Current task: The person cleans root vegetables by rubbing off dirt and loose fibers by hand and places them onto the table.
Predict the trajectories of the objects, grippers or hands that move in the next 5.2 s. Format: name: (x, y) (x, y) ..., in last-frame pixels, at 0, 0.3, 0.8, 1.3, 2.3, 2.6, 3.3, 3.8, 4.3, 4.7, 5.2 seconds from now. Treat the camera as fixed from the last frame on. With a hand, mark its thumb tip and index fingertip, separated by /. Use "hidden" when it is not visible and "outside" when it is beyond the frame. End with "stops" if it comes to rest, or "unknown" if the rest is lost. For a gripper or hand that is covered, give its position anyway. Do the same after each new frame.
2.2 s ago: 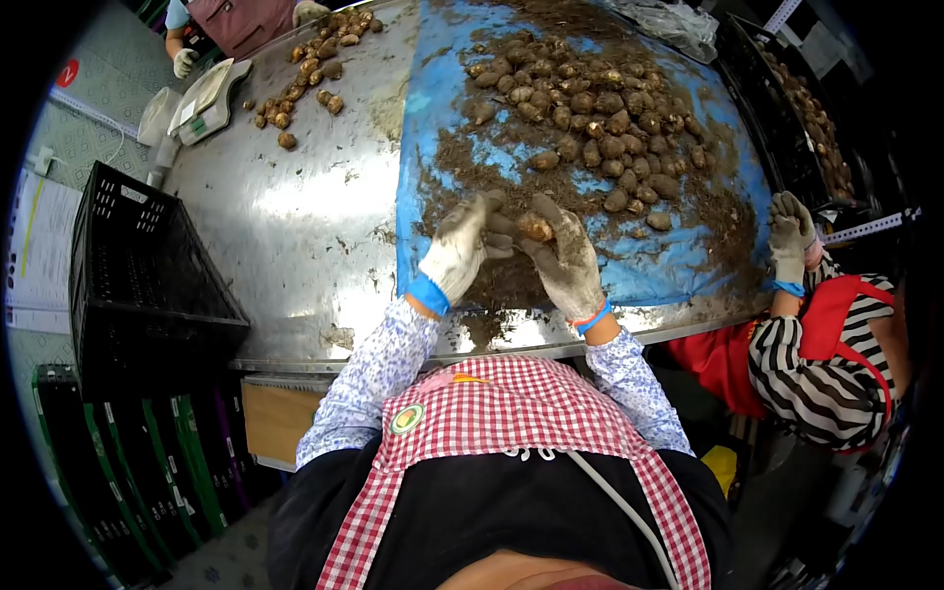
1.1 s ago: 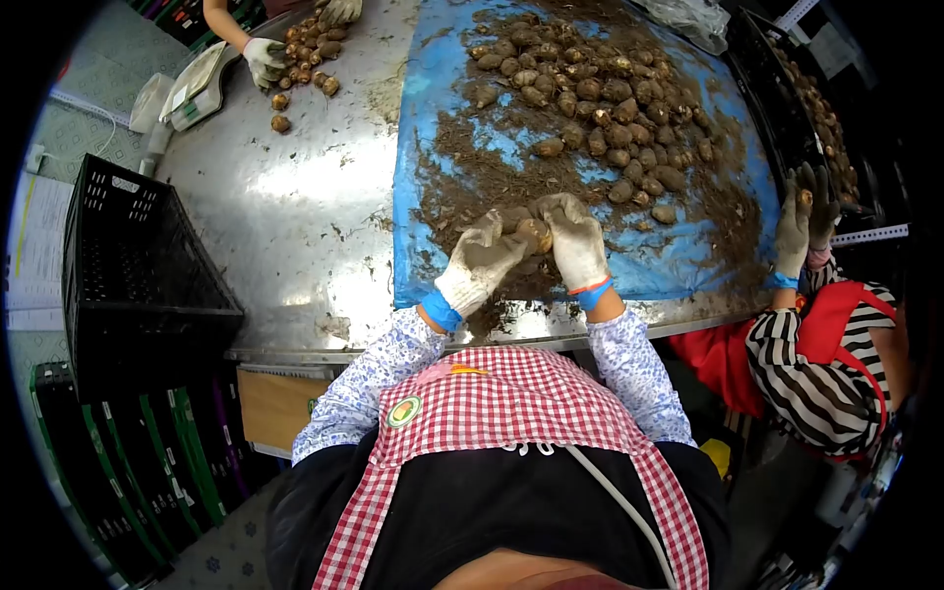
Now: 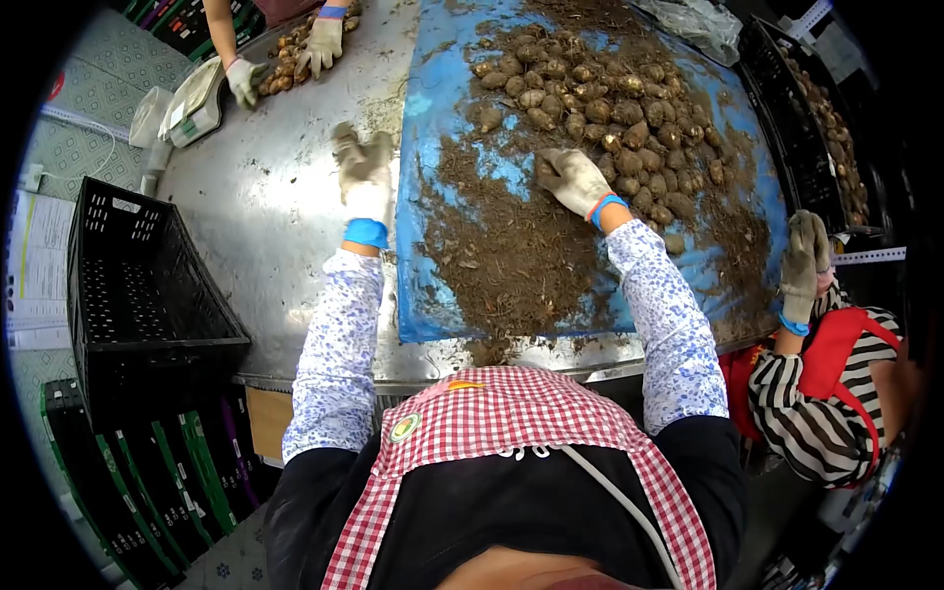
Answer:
rounded brown taro root: (344, 136) (394, 40) stops
tapered brown taro root: (546, 167) (531, 200) hidden hidden (510, 328) (531, 326) (556, 346) (568, 329) (560, 325) (547, 328) (551, 310)
left hand: (363, 140)/(369, 132) (502, 184)/(531, 199) (562, 251)/(562, 238) (525, 270)/(536, 240) (486, 245)/(535, 254) (513, 255)/(519, 251) (493, 245)/(525, 236) (523, 267)/(536, 251) (504, 249)/(521, 240) (517, 270)/(518, 235) (514, 270)/(527, 252)
right hand: (549, 177)/(541, 160) (528, 207)/(523, 190) (553, 237)/(555, 219) (545, 240)/(540, 232) (557, 284)/(548, 267) (522, 304)/(521, 289) (549, 305)/(548, 274) (558, 301)/(572, 266) (555, 301)/(564, 267) (553, 300)/(563, 269) (600, 248)/(605, 235)

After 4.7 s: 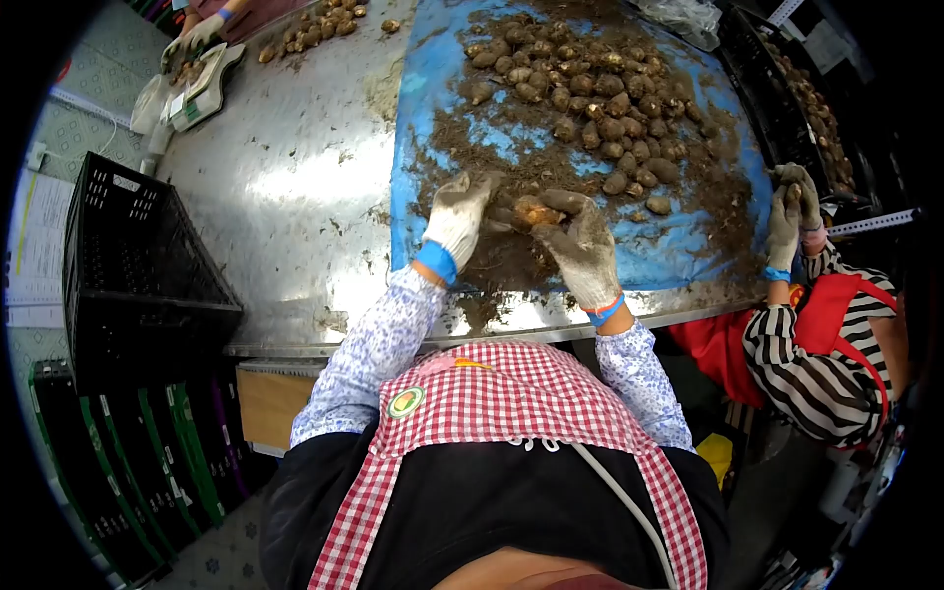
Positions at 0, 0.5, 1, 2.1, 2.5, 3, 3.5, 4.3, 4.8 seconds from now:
tapered brown taro root: (535, 212) (537, 216) (530, 225) (536, 208) (526, 213) (472, 162) (435, 130) (352, 49) (352, 49)
oval brown taro root: (615, 183) (615, 183) (615, 183) (615, 183) (615, 183) (615, 183) (620, 180) (561, 178) (520, 188)
left hand: (506, 212)/(506, 181) (504, 207)/(515, 194) (492, 214)/(492, 192) (539, 215)/(541, 195) (517, 179)/(529, 188) (539, 208)/(545, 204) (412, 94)/(420, 97) (541, 167)/(565, 180) (499, 165)/(533, 171)
right hand: (541, 228)/(549, 200) (585, 191)/(589, 184) (533, 246)/(534, 225) (550, 235)/(554, 202) (529, 233)/(536, 200) (543, 223)/(543, 205) (614, 183)/(632, 188) (559, 188)/(572, 154) (545, 200)/(541, 188)

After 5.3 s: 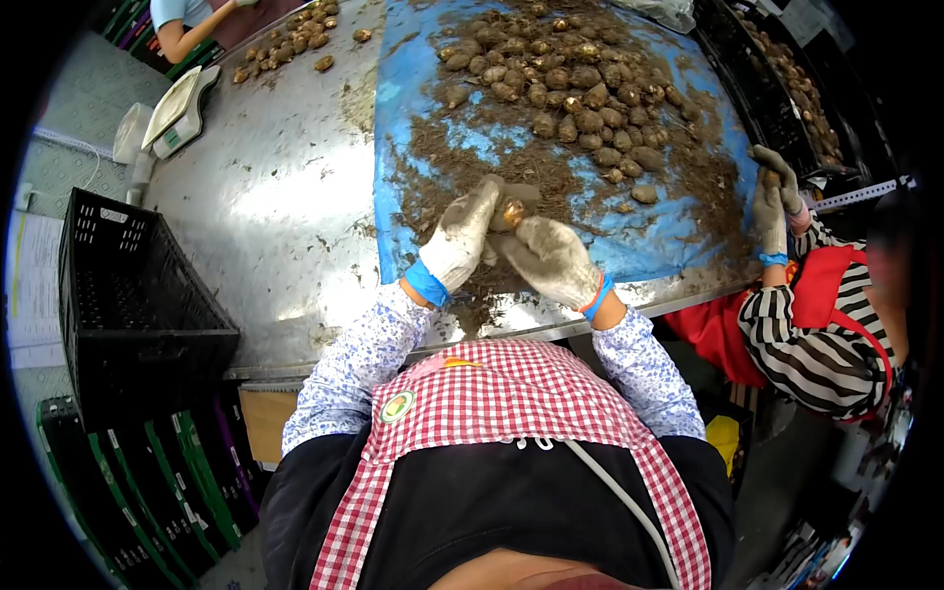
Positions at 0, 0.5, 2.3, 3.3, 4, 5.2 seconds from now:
oval brown taro root: (507, 214) (514, 208) (525, 227) (527, 232) (528, 214) (523, 226)
left hand: (490, 178)/(525, 197) (485, 190)/(523, 189) (492, 226)/(496, 202) (492, 230)/(507, 207) (469, 194)/(492, 182) (491, 212)/(506, 206)
right hand: (510, 247)/(508, 243) (549, 216)/(549, 198) (521, 244)/(525, 217) (539, 214)/(534, 195) (532, 225)/(519, 214) (542, 224)/(537, 203)

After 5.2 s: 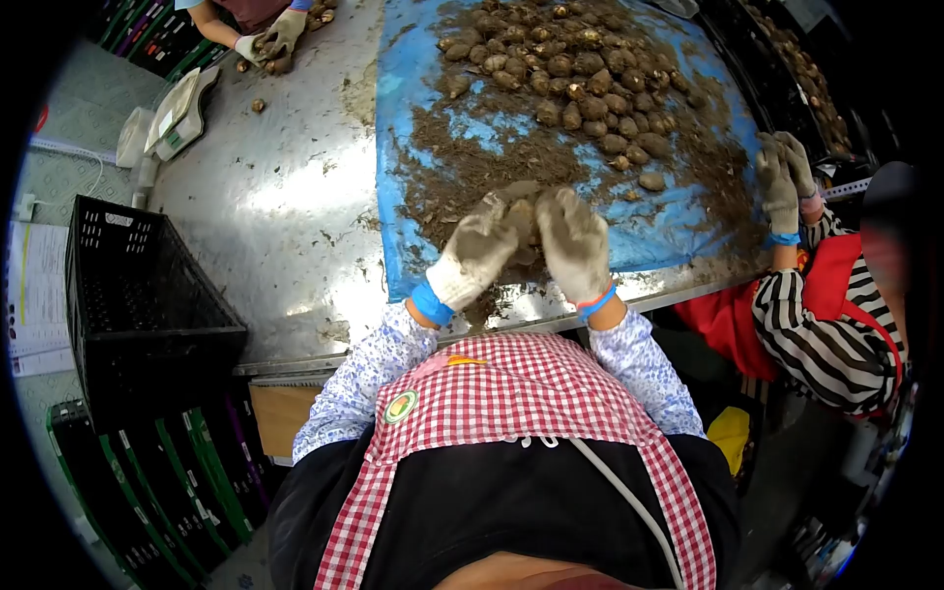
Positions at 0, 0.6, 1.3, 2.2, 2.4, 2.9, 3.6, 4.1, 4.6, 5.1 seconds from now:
oval brown taro root: (524, 217) (507, 223) hidden (538, 191) (500, 180) (283, 49) stops
small taro root: (619, 162) (619, 162) (619, 162) (619, 162) (619, 162) (619, 156) hidden hidden (520, 189) (503, 198)
left hand: (492, 203)/(509, 196) (487, 189)/(512, 200) (505, 195)/(510, 177) (512, 171)/(513, 164) (501, 145)/(507, 149) (439, 94)/(462, 96) (505, 169)/(534, 170) (494, 178)/(514, 184) (501, 185)/(510, 176) (493, 194)/(501, 182)
right hand: (545, 214)/(539, 193) (516, 235)/(517, 211) (520, 223)/(529, 185) (539, 198)/(539, 174) (566, 194)/(565, 183) (628, 160)/(628, 150) (546, 177)/(544, 170) (517, 205)/(514, 185) (522, 215)/(521, 204) (545, 200)/(540, 183)

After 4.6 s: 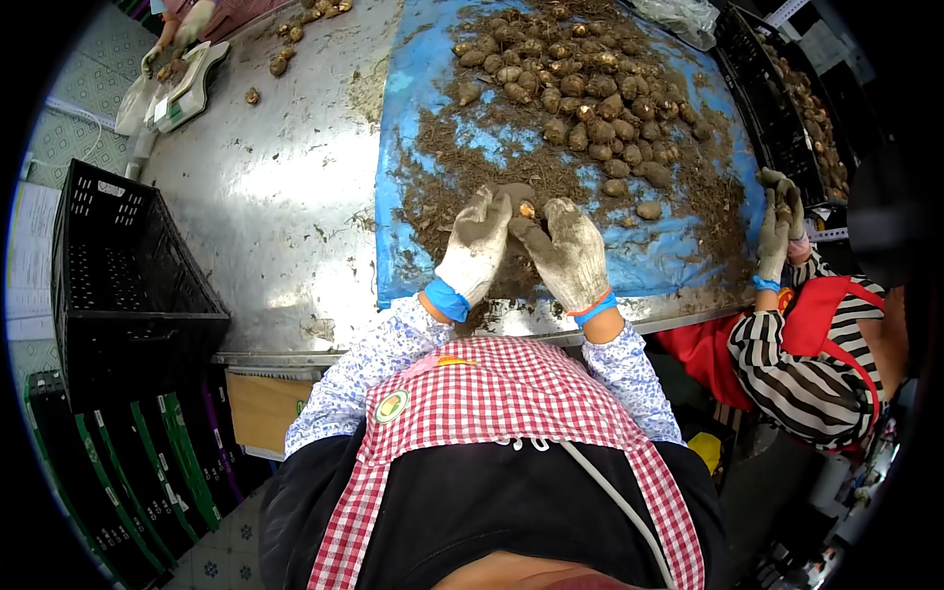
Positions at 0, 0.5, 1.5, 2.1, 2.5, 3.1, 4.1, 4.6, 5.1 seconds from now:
small taro root: (527, 209) (509, 217) (500, 218) (539, 220) (533, 200) (230, 113) stops
pale-tipped brown taro root: (614, 187) (614, 187) (614, 187) (614, 187) (614, 187) (573, 176) hidden hidden hidden
left hand: (506, 201)/(515, 192) (498, 210)/(506, 197) (485, 213)/(504, 201) (513, 219)/(515, 203) (524, 214)/(525, 199) (452, 110)/(447, 111) (494, 200)/(518, 202) (519, 196)/(514, 189) (503, 221)/(511, 213)
right hand: (525, 234)/(524, 223) (549, 221)/(545, 204) (547, 224)/(552, 233) (539, 239)/(536, 211) (616, 212)/(613, 198) (577, 183)/(577, 168) (548, 187)/(531, 178) (533, 192)/(530, 191) (515, 206)/(518, 190)

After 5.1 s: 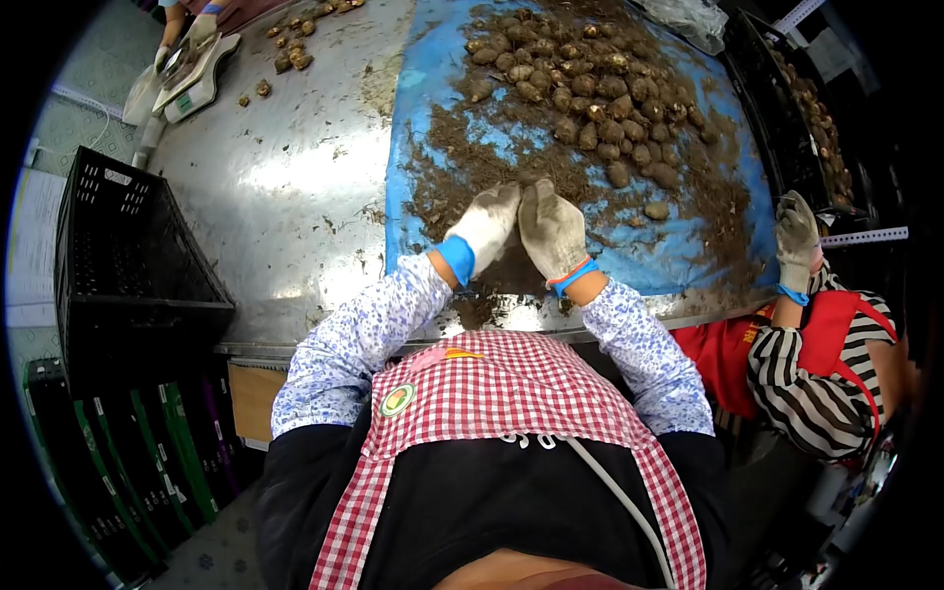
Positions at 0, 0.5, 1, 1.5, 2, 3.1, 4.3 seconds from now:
pale-tipped brown taro root: hidden hidden hidden (498, 197) (524, 229) (517, 209) (355, 61)
left hand: (513, 216)/(521, 209) (520, 201)/(513, 196) (514, 199)/(511, 194) (488, 184)/(493, 164) (502, 210)/(498, 203) (483, 196)/(495, 189) (344, 59)/(355, 61)
right hand: (526, 201)/(529, 185) (525, 194)/(506, 202) (522, 187)/(518, 173) (522, 183)/(524, 165) (517, 199)/(507, 207) (558, 203)/(548, 201) (495, 92)/(481, 80)

